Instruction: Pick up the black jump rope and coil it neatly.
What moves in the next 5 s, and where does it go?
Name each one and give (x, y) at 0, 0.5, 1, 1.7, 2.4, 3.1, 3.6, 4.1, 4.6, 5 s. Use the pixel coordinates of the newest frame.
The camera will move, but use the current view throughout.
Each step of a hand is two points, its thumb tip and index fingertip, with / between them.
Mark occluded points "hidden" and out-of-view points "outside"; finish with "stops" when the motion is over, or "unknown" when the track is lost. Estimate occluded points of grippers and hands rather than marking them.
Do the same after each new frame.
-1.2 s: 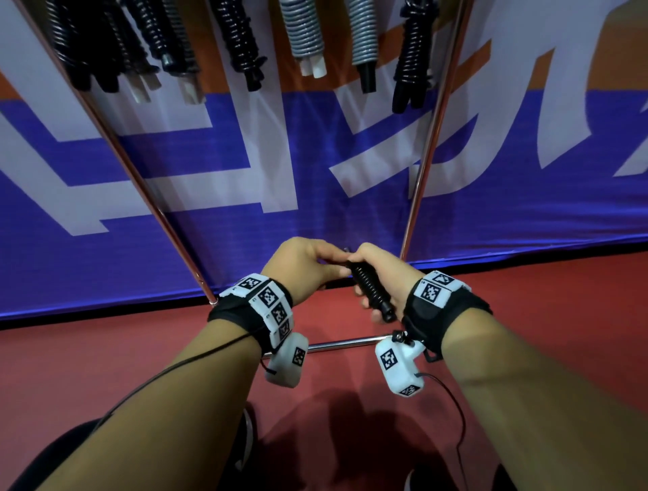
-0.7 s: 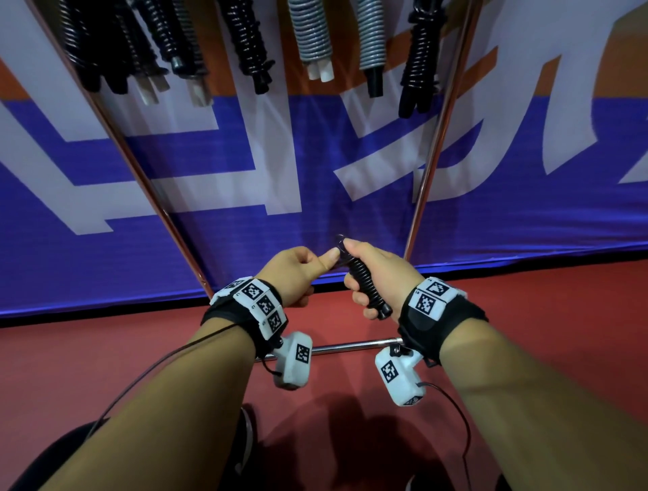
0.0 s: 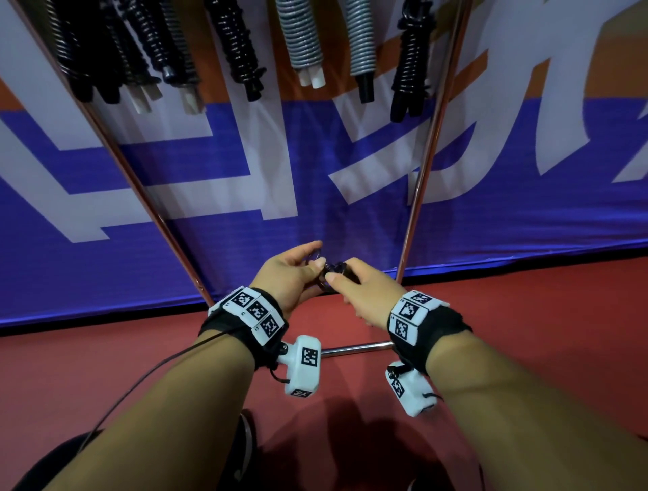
black coiled jump rope: (340, 275) (337, 273) (353, 284) (352, 286) (357, 289) (337, 283) (342, 282) (344, 288) (350, 284) (347, 282)
left hand: (324, 260)/(325, 244) (330, 259)/(322, 248) (320, 251)/(334, 251) (330, 257)/(332, 251) (330, 265)/(337, 262) (322, 258)/(327, 261) (323, 263)/(328, 267) (321, 257)/(322, 261) (326, 246)/(326, 252) (330, 242)/(332, 248)
right hand: (329, 271)/(337, 282) (326, 269)/(337, 280) (340, 253)/(332, 252) (342, 252)/(335, 265) (343, 254)/(340, 267) (330, 257)/(327, 259) (337, 255)/(331, 263) (334, 253)/(327, 264) (344, 248)/(328, 269) (343, 245)/(330, 255)

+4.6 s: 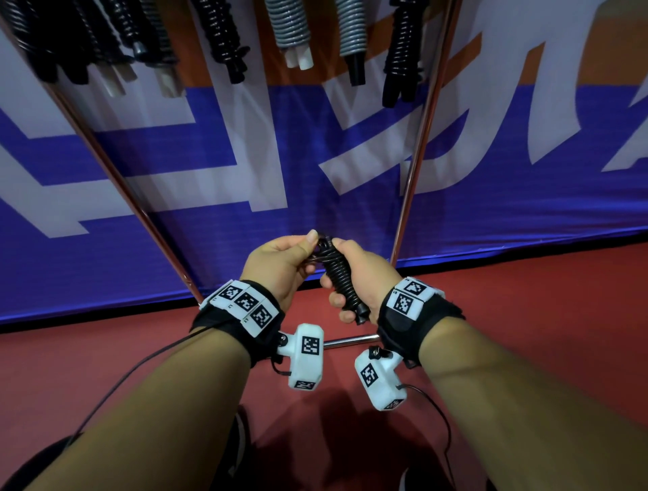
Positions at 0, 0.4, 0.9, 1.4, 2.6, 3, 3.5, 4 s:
black coiled jump rope: (341, 277) (338, 275) (334, 273) (345, 287) (299, 277) (244, 184) outside outside
left hand: (316, 238)/(316, 244) (321, 234)/(322, 240) (315, 247)/(316, 232) (321, 259)/(321, 251) (297, 213)/(289, 221) (221, 99)/(208, 93) outside outside
right hand: (335, 240)/(319, 262) (334, 237)/(321, 248) (332, 237)/(317, 247) (333, 250)/(326, 283) (292, 238)/(298, 230) (235, 112)/(239, 122) outside outside

